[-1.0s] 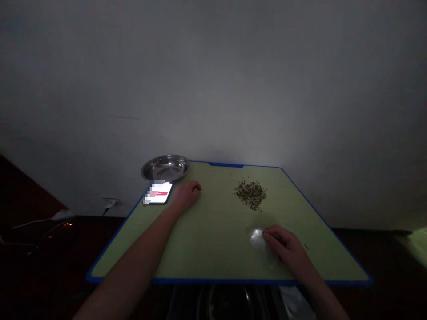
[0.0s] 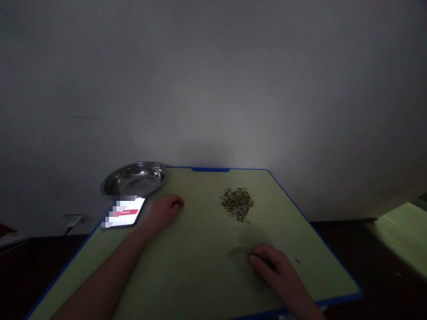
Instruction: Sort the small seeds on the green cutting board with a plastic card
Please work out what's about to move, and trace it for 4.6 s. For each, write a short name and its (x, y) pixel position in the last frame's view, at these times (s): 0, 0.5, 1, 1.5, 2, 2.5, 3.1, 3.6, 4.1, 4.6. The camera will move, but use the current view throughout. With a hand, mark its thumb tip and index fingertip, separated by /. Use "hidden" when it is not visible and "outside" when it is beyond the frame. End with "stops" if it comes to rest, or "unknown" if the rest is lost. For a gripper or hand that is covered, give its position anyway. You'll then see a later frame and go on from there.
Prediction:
clear plastic protractor card: (244, 264) (260, 238) (267, 197) (260, 210) (271, 225) (263, 247) (239, 259) (248, 238) (246, 263) (241, 261)
right hand: (249, 256)/(251, 267) (267, 236)/(268, 245) (269, 196)/(266, 195) (258, 209)/(255, 209) (272, 220)/(270, 219) (266, 240)/(263, 240) (241, 249)/(237, 249) (253, 233)/(250, 233) (250, 258)/(251, 265) (246, 252)/(246, 259)

